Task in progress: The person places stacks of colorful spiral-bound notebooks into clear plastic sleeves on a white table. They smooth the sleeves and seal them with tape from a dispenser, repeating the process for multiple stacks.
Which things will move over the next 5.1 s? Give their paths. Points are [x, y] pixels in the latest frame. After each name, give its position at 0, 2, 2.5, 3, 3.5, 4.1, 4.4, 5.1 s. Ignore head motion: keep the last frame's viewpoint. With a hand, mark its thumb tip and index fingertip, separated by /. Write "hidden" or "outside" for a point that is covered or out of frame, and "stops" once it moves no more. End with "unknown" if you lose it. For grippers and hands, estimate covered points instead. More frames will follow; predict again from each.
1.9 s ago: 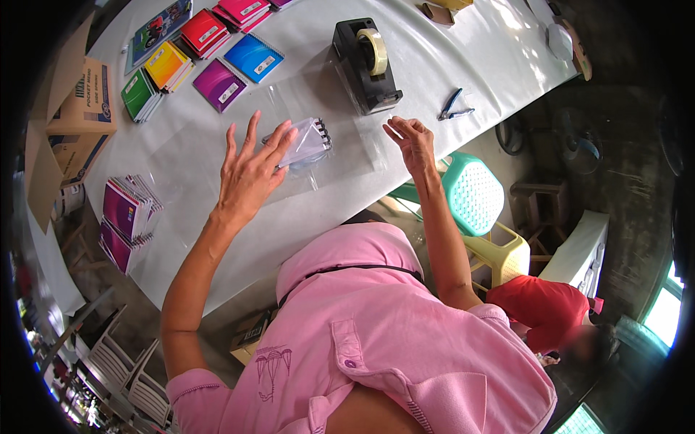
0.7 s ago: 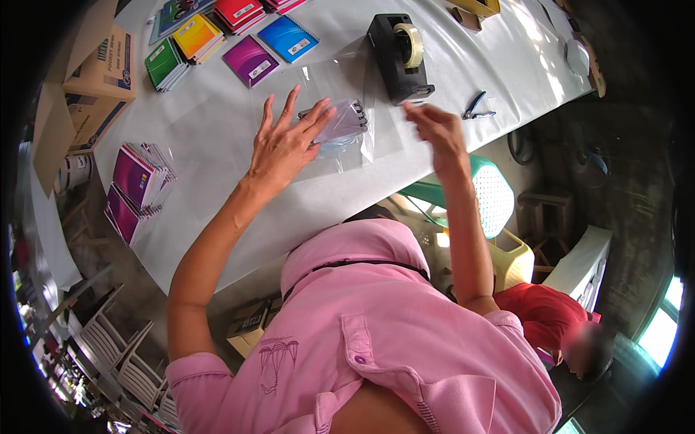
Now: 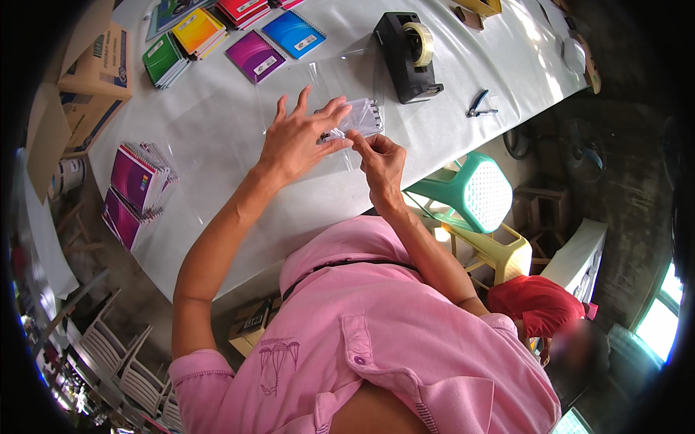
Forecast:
plastic-wrapped stack of spiral notebooks: [352, 120] [326, 120] [329, 120] [331, 120] [328, 116] [328, 112] [331, 115] [333, 120]
left hand: [334, 138]/[345, 100] [302, 161]/[285, 132] [319, 152]/[318, 122] [318, 154]/[322, 127] [319, 138]/[321, 121] [319, 122]/[315, 91] [318, 125]/[323, 108] [314, 146]/[328, 113]
right hand: [353, 132]/[354, 151] [367, 143]/[353, 106] [354, 142]/[339, 114] [372, 115]/[355, 89] [340, 127]/[341, 111] [336, 111]/[339, 89] [339, 115]/[331, 101] [373, 114]/[350, 111]

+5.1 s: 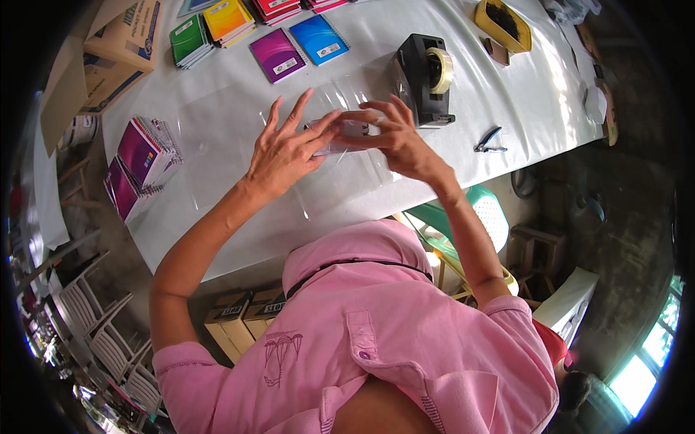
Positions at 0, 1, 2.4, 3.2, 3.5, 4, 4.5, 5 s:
plastic-wrapped stack of spiral notebooks: [341, 135] [342, 134] [345, 135] [341, 159] [226, 106] [129, 147] stops
clear plastic sheet: hidden hidden [338, 134] [338, 134] [338, 134] [342, 152] [332, 141] [360, 140]
left hand: [317, 156]/[337, 127] [313, 153]/[346, 124] [326, 155]/[345, 120] [295, 134]/[294, 114] [325, 171]/[308, 147] [335, 167]/[329, 144] [341, 165]/[352, 140] [325, 173]/[341, 138]
right hand: [381, 136]/[359, 129] [448, 115]/[441, 111] [341, 156]/[349, 177] [363, 147]/[359, 145] [243, 106]/[250, 71] [158, 144]/[158, 120] [334, 126]/[335, 117] [408, 162]/[412, 151]

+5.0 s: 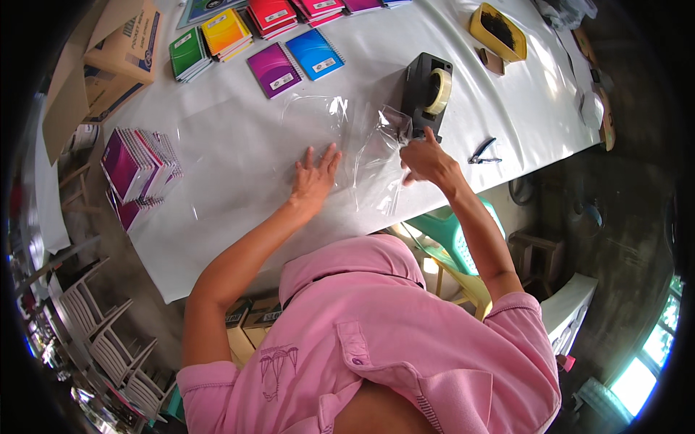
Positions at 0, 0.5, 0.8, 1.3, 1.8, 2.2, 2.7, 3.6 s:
purple spiral notebook: [362, 4] [362, 4] [362, 4] [362, 4] [362, 4] [362, 4] [362, 4] [279, 56]
left hand: [320, 187]/[334, 153] [350, 166]/[362, 142] [357, 171]/[378, 151] [368, 184]/[390, 156] [364, 172]/[385, 151] [366, 174]/[388, 155] [356, 116]/[357, 96] [252, 39]/[280, 36]
right hand: [400, 176]/[404, 164] [410, 142]/[448, 132] [405, 135]/[442, 128] [406, 128]/[440, 124] [398, 131]/[433, 123] [416, 138]/[453, 126] [364, 14]/[358, 9] outside

